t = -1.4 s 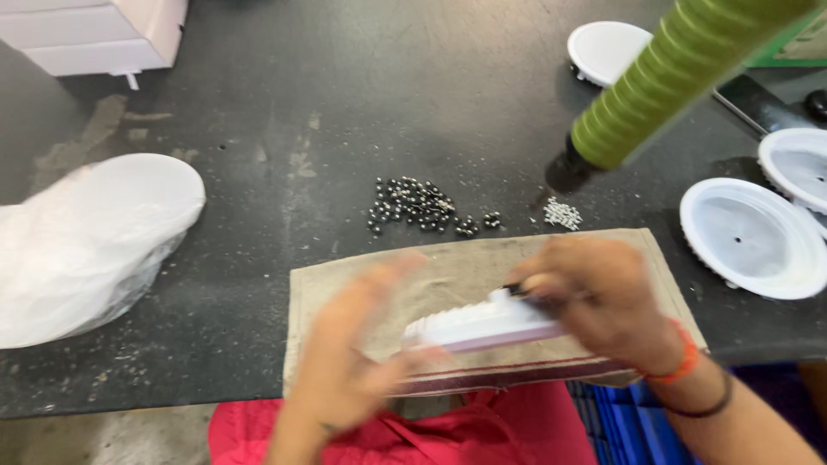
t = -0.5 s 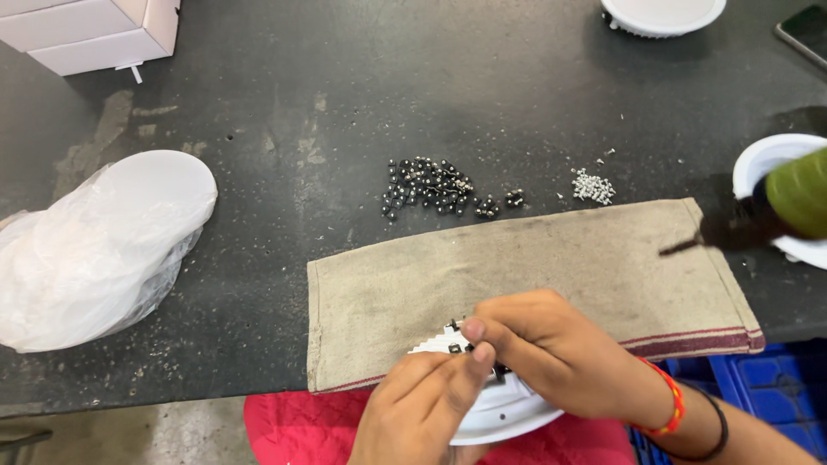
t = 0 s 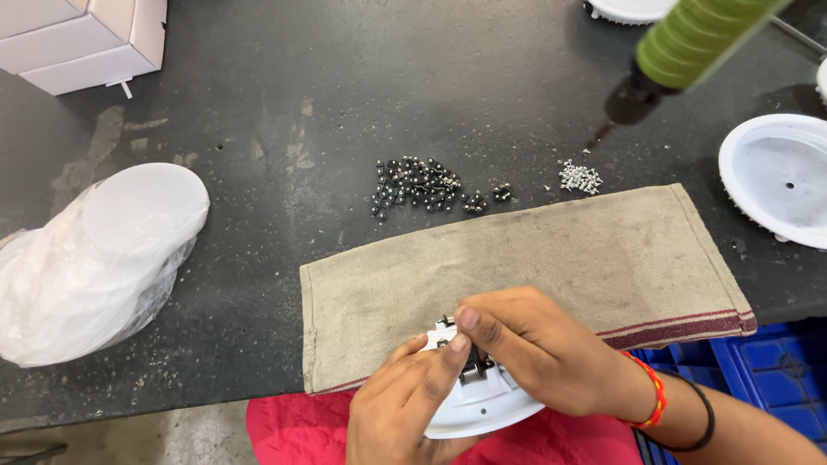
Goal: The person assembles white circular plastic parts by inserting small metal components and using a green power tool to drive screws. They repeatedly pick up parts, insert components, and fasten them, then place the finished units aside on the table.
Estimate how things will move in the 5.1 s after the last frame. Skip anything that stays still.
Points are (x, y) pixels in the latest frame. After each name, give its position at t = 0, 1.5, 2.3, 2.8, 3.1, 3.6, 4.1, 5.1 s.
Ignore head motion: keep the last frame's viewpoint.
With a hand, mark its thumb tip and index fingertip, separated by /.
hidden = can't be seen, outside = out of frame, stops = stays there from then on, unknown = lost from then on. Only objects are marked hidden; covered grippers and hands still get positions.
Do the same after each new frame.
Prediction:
white round light fixture with cover: (468, 385) (497, 369) (502, 355) (498, 353) (499, 357) (501, 361) (503, 360) (508, 356)
left hand: (503, 423)/(462, 330) (510, 398)/(493, 322) (526, 386)/(500, 290) (526, 380)/(496, 292) (528, 385)/(502, 296) (536, 391)/(517, 305) (539, 389)/(529, 306) (534, 387)/(509, 302)
right hand: (463, 312)/(483, 351) (621, 318)/(611, 319) (525, 375)/(519, 366) (530, 371)/(524, 359) (533, 375)/(523, 366) (552, 390)/(526, 391) (560, 385)/(546, 373) (658, 298)/(656, 282)

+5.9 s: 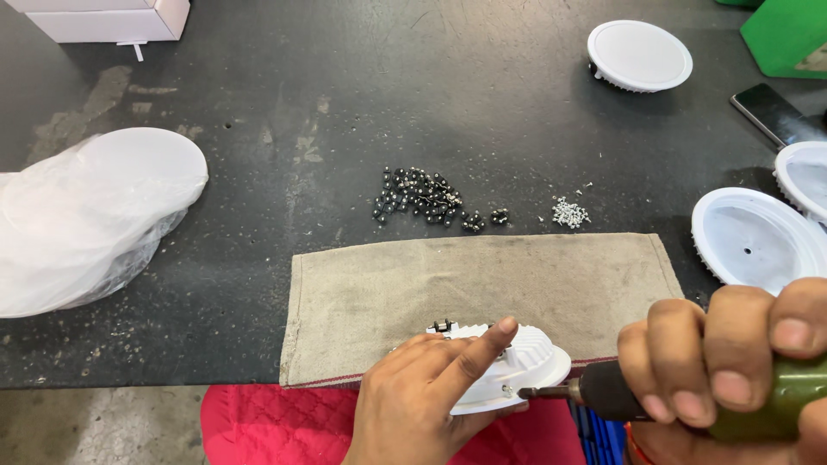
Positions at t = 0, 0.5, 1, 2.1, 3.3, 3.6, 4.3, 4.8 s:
white round light fixture with cover: (491, 368) (493, 368) (486, 362) (444, 312) (394, 74) stops
beige cloth with red stripe: (481, 305) (481, 305) (481, 305) (481, 305) (486, 313) (483, 313) (498, 336) (504, 379)
green electric screwdriver: (730, 394) (725, 385) (733, 383) (744, 241) stops
left hand: (518, 405)/(509, 314) (519, 403)/(512, 312) (518, 400)/(518, 305) (383, 318)/(360, 281) (274, 399)/(245, 395) (287, 380)/(276, 385) (222, 348)/(212, 362) (220, 338)/(210, 357)
right hand: outside/(776, 379) (805, 405)/(756, 371) (712, 409)/(732, 352) (507, 309)/(496, 307) (681, 356)/(709, 360) (657, 361)/(659, 369) (708, 378)/(705, 389) (711, 407)/(706, 415)

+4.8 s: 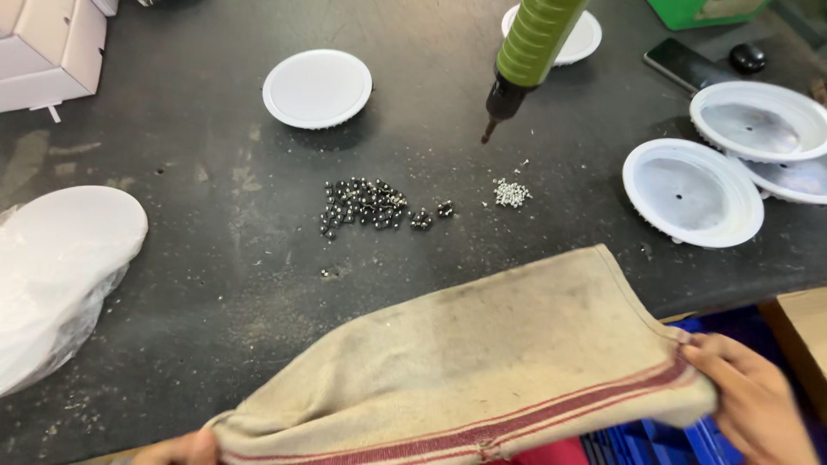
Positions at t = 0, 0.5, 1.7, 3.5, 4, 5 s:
beige cloth with red stripe: (478, 368) (516, 454) hidden (498, 342) (449, 319) (447, 324)
left hand: (200, 389)/(193, 410) (211, 399)/(198, 407) (182, 450)/(174, 424) (282, 308)/(268, 298) (266, 291)/(252, 291) outside/(279, 416)
right hand: (695, 351)/(692, 359) outside outside (645, 247)/(651, 248) (599, 224)/(618, 222) (684, 330)/(635, 329)

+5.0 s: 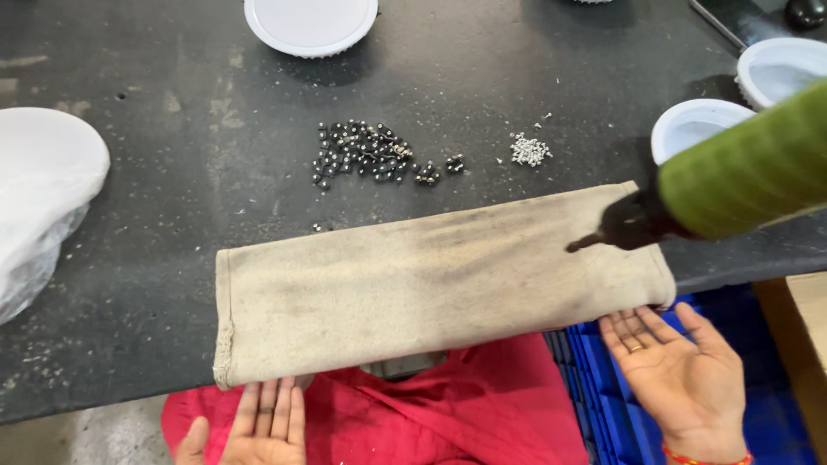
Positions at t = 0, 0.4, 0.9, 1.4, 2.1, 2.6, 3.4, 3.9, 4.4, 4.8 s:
beige cloth with red stripe: (442, 287) (445, 287) (455, 282) (454, 284) (463, 297) (453, 286) (466, 285) (457, 291) (479, 284) (492, 282)
left hand: (199, 416)/(265, 368) (200, 371)/(257, 332) (183, 381)/(242, 289) (178, 395)/(240, 288) (180, 400)/(232, 355) (351, 325)/(325, 278) (258, 246)/(249, 250) (261, 242)/(230, 220) (266, 404)/(247, 406) (260, 418)/(272, 391)
right hand: (683, 305)/(631, 301) (686, 279)/(648, 264) (716, 265)/(671, 226) (749, 265)/(701, 208) (721, 266)/(658, 264) (573, 272)/(573, 224) (582, 228)/(593, 189) (582, 225)/(597, 187) (609, 214)/(622, 196) (644, 249)/(648, 241)

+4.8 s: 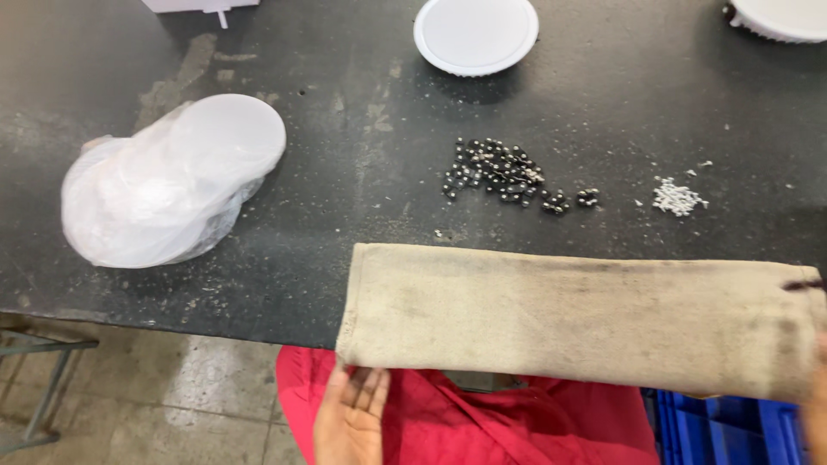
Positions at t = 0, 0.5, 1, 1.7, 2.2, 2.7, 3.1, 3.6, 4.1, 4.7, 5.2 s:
white round light fixture with cover: (476, 31) (476, 31) (476, 31) (476, 31) (476, 31) (476, 31) (476, 31) (476, 31) (476, 31) (472, 29) outside
beige cloth with red stripe: (581, 320) (543, 319) (537, 319) (540, 303) stops
white round housing with clips: outside outside outside outside (721, 321) (536, 280) (545, 307) stops
white round light fixture with cover: (780, 15) (780, 15) (780, 15) (780, 15) (780, 15) (780, 15) (780, 15) outside outside (801, 7) (801, 7)
left hand: (334, 381)/(347, 360) (282, 366)/(324, 333) (415, 330)/(402, 276) (392, 358)/(379, 335) (450, 402)/(439, 353) (470, 367)/(458, 319) (435, 162)/(434, 147) (429, 153)/(419, 154) (436, 157)/(426, 160) (442, 154)/(436, 163) (447, 152)/(440, 160)
right hand: (781, 331)/(789, 323) (753, 331)/(767, 314) (678, 312)/(711, 265) outside outside/(807, 246) (597, 203)/(572, 206) (724, 141)/(740, 124) (797, 66)/outside outside (490, 75)/(476, 20) outside

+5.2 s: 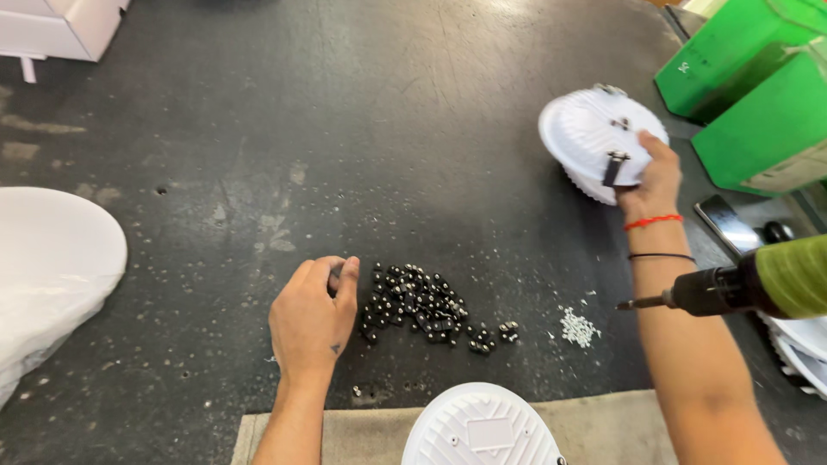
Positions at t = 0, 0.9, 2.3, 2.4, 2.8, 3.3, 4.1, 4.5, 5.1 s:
white round light fixture with cover: (603, 137) (635, 151) (658, 164) stops
green electric screwdriver: (769, 282) (769, 282) (769, 282) (769, 282) (728, 416) outside outside outside (679, 440)
left hand: (352, 262)/(342, 267) (354, 272)/(344, 278) (336, 252)/(323, 255) (337, 250)/(325, 253) (347, 285)/(338, 259) (353, 314)/(351, 298) (357, 307)/(358, 290) (345, 294)/(344, 282) (339, 283)/(336, 270)
right hand: (638, 121)/(630, 112) (675, 144)/(675, 143) unknown

